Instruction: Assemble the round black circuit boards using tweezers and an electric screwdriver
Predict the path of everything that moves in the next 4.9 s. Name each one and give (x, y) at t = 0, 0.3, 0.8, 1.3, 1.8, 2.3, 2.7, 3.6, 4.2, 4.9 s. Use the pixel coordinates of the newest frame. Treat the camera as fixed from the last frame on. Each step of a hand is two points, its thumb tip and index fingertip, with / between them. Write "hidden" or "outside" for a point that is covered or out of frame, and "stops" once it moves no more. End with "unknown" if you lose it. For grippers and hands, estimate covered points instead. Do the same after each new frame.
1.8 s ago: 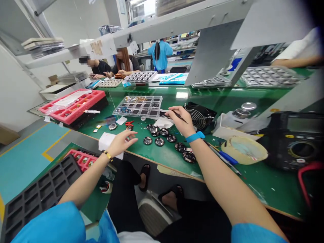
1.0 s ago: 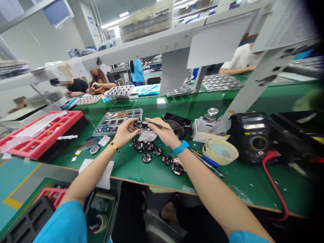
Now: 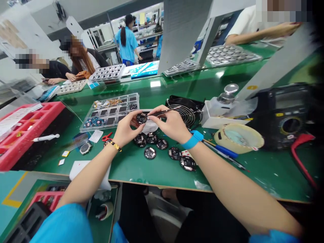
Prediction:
black tweezers: (159, 113) (160, 113) (167, 108) (166, 111) (160, 117) (165, 116) (164, 115) (162, 113) (164, 113) (165, 114)

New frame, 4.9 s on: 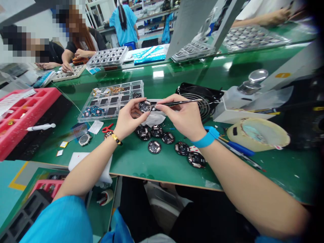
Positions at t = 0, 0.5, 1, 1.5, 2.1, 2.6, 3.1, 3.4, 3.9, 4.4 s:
black tweezers: (177, 103) (175, 106) (175, 107) (175, 106) (187, 98) (193, 93) (188, 96) (179, 101) (194, 93) (183, 96)
round black circuit board: (145, 106) (145, 107) (145, 107) (144, 105) (143, 103) (144, 104) (146, 105) (146, 106) (145, 106) (129, 139)
left hand: (150, 114)/(146, 100) (151, 114)/(145, 101) (151, 114)/(144, 101) (149, 113)/(143, 99) (149, 112)/(141, 97) (150, 113)/(141, 96) (151, 114)/(142, 98) (152, 115)/(143, 98) (148, 114)/(142, 98) (130, 149)/(136, 137)
right hand: (155, 105)/(157, 107) (154, 107)/(156, 109) (153, 108)/(156, 110) (153, 108)/(156, 110) (161, 99)/(163, 102) (172, 89)/(171, 92) (165, 96)/(164, 101) (159, 102)/(159, 105) (170, 92)/(168, 99) (159, 99)/(160, 106)

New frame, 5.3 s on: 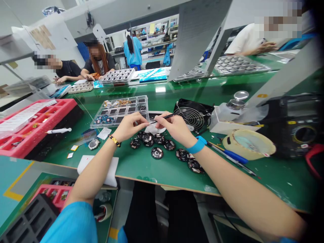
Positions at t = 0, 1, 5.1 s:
black tweezers: (165, 117) (174, 112) (157, 122)
left hand: (148, 124)/(147, 126) (130, 104)/(132, 104) unknown
right hand: (153, 117)/(156, 125) (159, 112)/(161, 120) (148, 123)/(146, 126)

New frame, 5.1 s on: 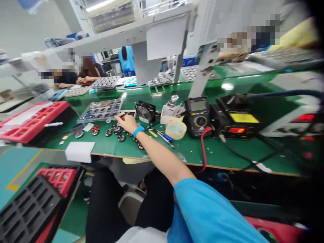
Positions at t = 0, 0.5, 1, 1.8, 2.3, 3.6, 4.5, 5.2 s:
black tweezers: (122, 116) (121, 116) (121, 115) (124, 113) (120, 111) (127, 112) (128, 113) (125, 108)
round black circuit board with copper parts: (95, 132) (95, 132) (95, 132) (93, 132) (107, 117) (118, 111) stops
right hand: (115, 116)/(116, 119) (115, 115)/(115, 119) (114, 115)/(115, 120) (119, 108)/(117, 120) (116, 109)/(117, 115) (121, 109)/(121, 113) (122, 110)/(121, 113) (116, 106)/(123, 116)

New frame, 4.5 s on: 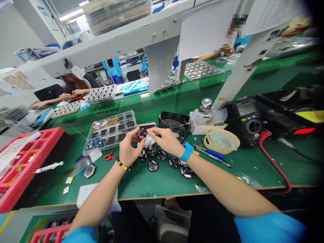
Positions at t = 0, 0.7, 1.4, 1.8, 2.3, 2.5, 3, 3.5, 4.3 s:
right hand: (148, 132)/(144, 134) (147, 132)/(153, 141) (145, 134)/(147, 139) (145, 134)/(146, 139) (146, 134)/(146, 138) (146, 134)/(146, 139) (147, 133)/(146, 138) (148, 135)/(143, 136) (147, 133)/(145, 138)

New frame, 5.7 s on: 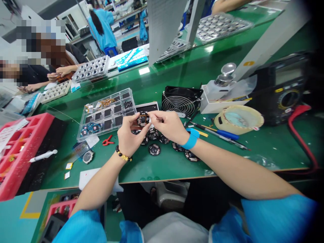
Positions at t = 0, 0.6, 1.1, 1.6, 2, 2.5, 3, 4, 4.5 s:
right hand: (150, 117)/(153, 125) (148, 115)/(147, 122) (149, 115)/(149, 123) (150, 119)/(152, 126) (150, 120)/(150, 125) (150, 118)/(146, 122) (149, 118)/(152, 126) (151, 118)/(144, 117) (149, 122)/(143, 117)

